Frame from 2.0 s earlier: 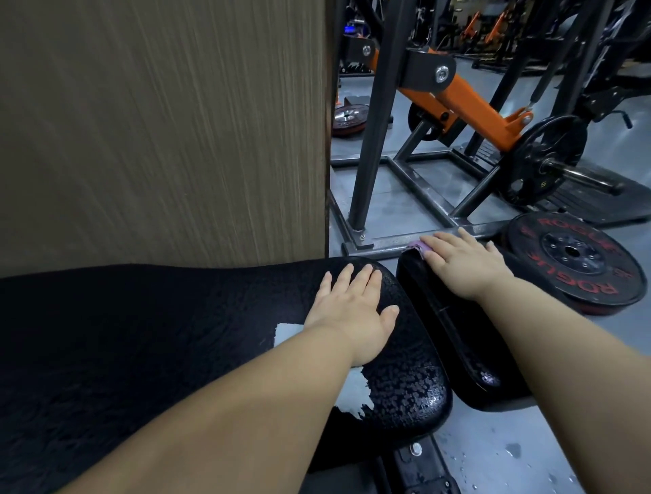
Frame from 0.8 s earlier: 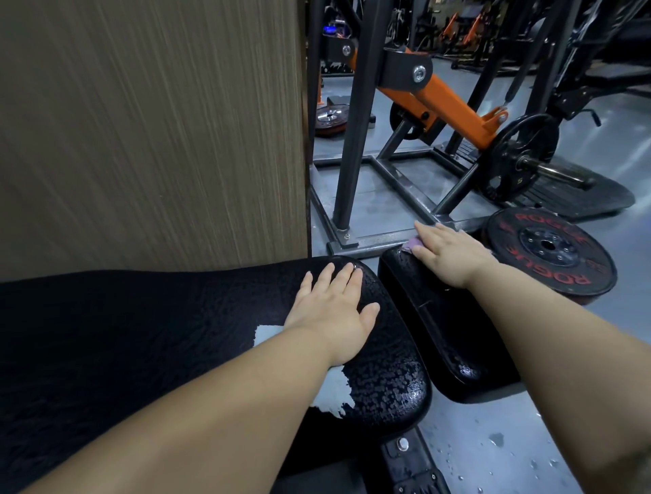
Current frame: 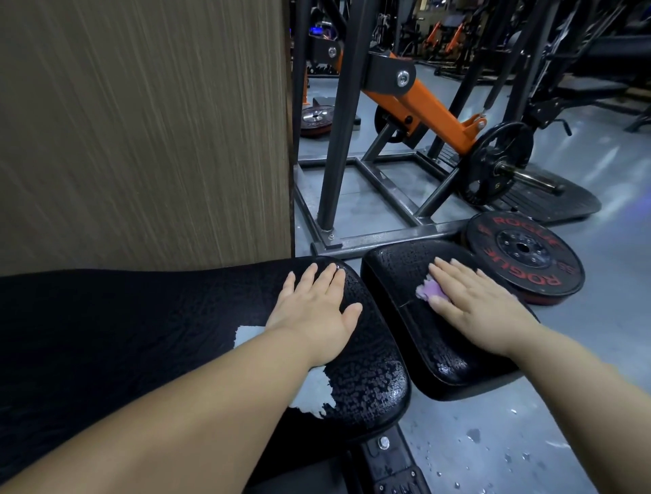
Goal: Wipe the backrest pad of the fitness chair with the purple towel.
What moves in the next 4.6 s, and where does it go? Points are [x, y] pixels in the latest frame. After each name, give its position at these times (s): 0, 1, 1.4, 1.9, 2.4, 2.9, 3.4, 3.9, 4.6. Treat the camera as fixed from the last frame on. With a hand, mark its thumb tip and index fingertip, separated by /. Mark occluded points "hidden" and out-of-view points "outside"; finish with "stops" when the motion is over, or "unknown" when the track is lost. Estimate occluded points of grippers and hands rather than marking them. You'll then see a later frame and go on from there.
purple towel: [431, 290] [469, 304] [438, 241] [497, 305] [470, 264] [391, 245] [437, 355] [501, 318] [551, 330]
left hand: [355, 299]/[340, 264] [356, 299]/[340, 264] [355, 299]/[341, 264] [356, 299]/[340, 265] [357, 299]/[341, 265] [357, 298]/[343, 263] [361, 296]/[345, 263] [365, 300]/[346, 265] [442, 327]/[439, 286]
right hand: [425, 295]/[429, 261] [455, 309]/[466, 274] [423, 242]/[439, 232] [477, 313]/[502, 289] [446, 265]/[480, 263] [380, 247]/[392, 240] [431, 381]/[411, 346] [523, 316]/[505, 298] [557, 343]/[572, 320]

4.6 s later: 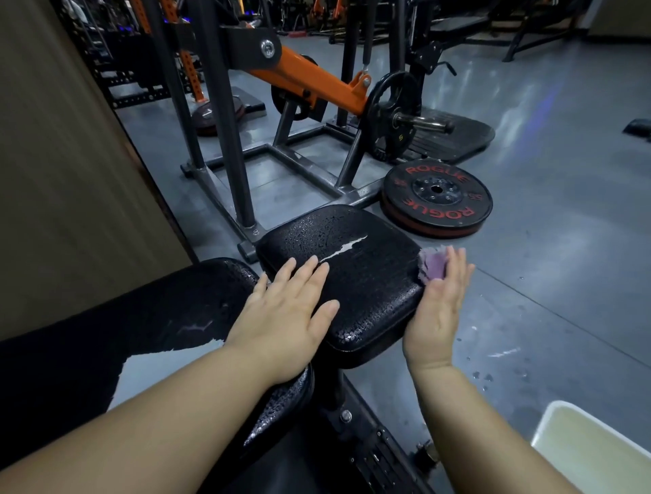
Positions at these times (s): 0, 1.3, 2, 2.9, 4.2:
purple towel: [434, 264] [426, 249] [398, 228] [369, 198] [355, 200]
left hand: [332, 296]/[326, 254] [332, 297]/[326, 256] [334, 296]/[325, 255] [333, 297]/[325, 256] [298, 287]/[288, 255]
right hand: [440, 275]/[451, 247] [451, 242]/[414, 240] [404, 213]/[392, 224] [347, 194]/[361, 209] [279, 199]/[300, 208]

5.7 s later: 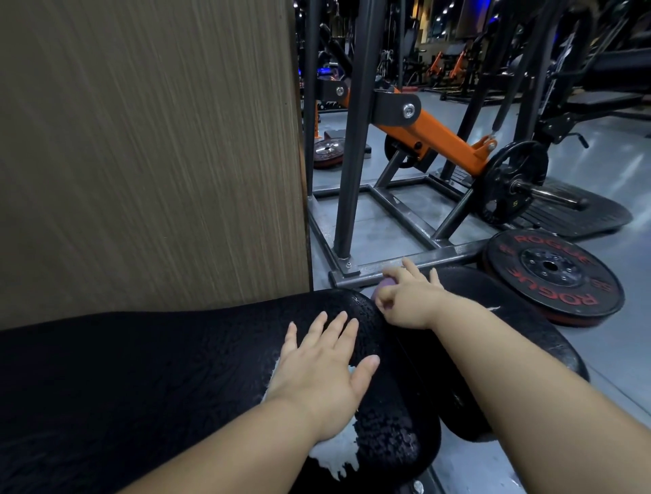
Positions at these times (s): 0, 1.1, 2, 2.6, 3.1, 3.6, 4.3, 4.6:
purple towel: [386, 286] [444, 376] [459, 402] [447, 388] [434, 367] [574, 416] [500, 370] [506, 320]
right hand: [378, 306]/[375, 315] [452, 420]/[457, 424] [467, 443]/[459, 438] [457, 423]/[442, 405] [438, 398]/[431, 390] [582, 400]/[569, 384] [487, 391]/[462, 354] [505, 321]/[511, 299]

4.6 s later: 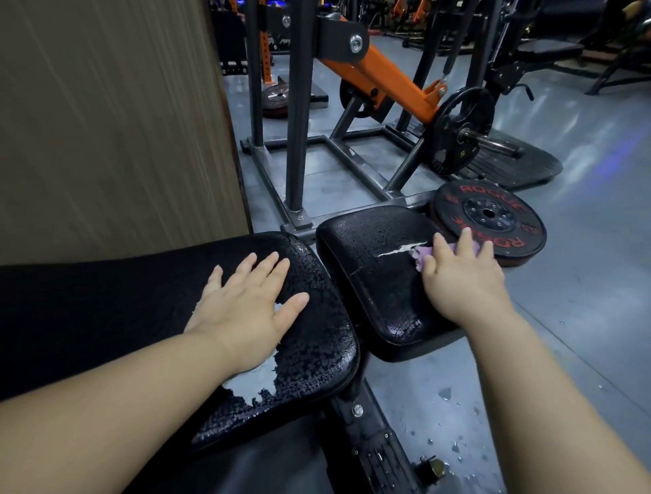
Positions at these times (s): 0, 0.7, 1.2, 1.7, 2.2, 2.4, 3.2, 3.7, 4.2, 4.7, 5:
purple towel: [431, 254] [387, 227] [390, 208] [331, 220] [438, 249] [460, 283] [432, 291] [412, 284] [385, 274] [315, 313] [283, 252]
light blue cloth: [251, 378] [251, 378] [251, 378] [251, 378] [251, 378] [251, 378] [228, 358] [432, 275] stops
left hand: [303, 290]/[287, 252] [301, 289]/[285, 252] [300, 289]/[286, 252] [301, 288]/[287, 250] [300, 285]/[287, 250] [297, 285]/[291, 252] [265, 316]/[262, 313] [413, 239]/[419, 228] [287, 278]/[275, 243] [232, 286]/[222, 250] [227, 283]/[221, 251]
right hand: [429, 254]/[438, 235] [369, 225]/[379, 207] [390, 205]/[404, 202] [312, 221]/[322, 216] [427, 245]/[447, 231] [441, 284]/[469, 259] [425, 294]/[422, 285] unknown

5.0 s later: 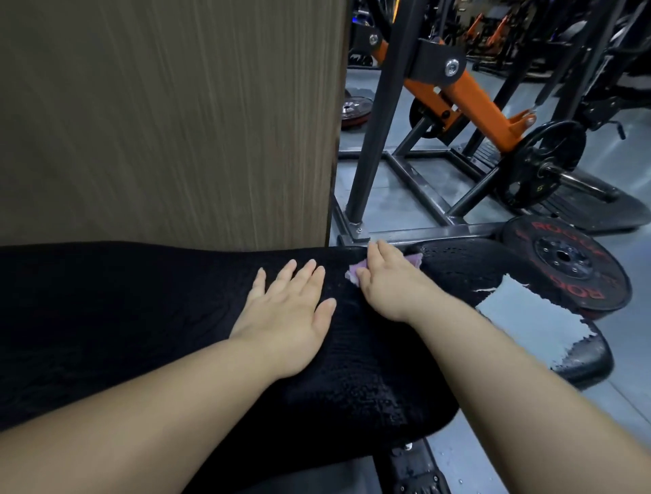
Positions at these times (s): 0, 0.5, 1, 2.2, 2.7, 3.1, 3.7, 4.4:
purple towel: [371, 269] [385, 296] [404, 341] [430, 366] [425, 371] [374, 261] [382, 324] [321, 256]
left hand: [329, 294]/[320, 260] [327, 294]/[320, 261] [330, 295]/[319, 261] [327, 295]/[321, 262] [279, 303]/[283, 266] stops
right hand: [360, 265]/[373, 245] [379, 287]/[396, 278] [394, 341]/[414, 298] [418, 381]/[439, 310] [410, 433]/[400, 359] [374, 271]/[372, 255] [386, 363]/[378, 316] [328, 262]/[318, 240]

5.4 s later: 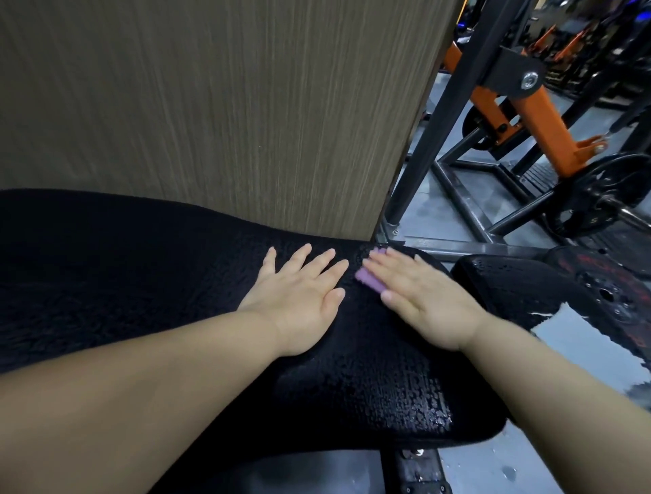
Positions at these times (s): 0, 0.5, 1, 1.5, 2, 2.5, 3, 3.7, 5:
purple towel: [371, 276] [383, 260] [384, 371] [338, 245] [329, 360] [322, 299] [327, 241] [271, 397] [181, 424]
left hand: [339, 283]/[345, 253] [338, 283]/[345, 253] [336, 284]/[344, 254] [294, 273]/[306, 244] [294, 271]/[307, 243] [295, 271]/[305, 243] [293, 274]/[301, 244] [178, 344]/[208, 296] [69, 359]/[108, 299]
right hand: [381, 290]/[365, 255] [390, 284]/[377, 254] [387, 385]/[369, 370] [340, 241]/[333, 225] [328, 374]/[314, 324] [324, 308]/[312, 269] [331, 239]/[331, 223] [270, 414]/[259, 355] [170, 460]/[175, 385]

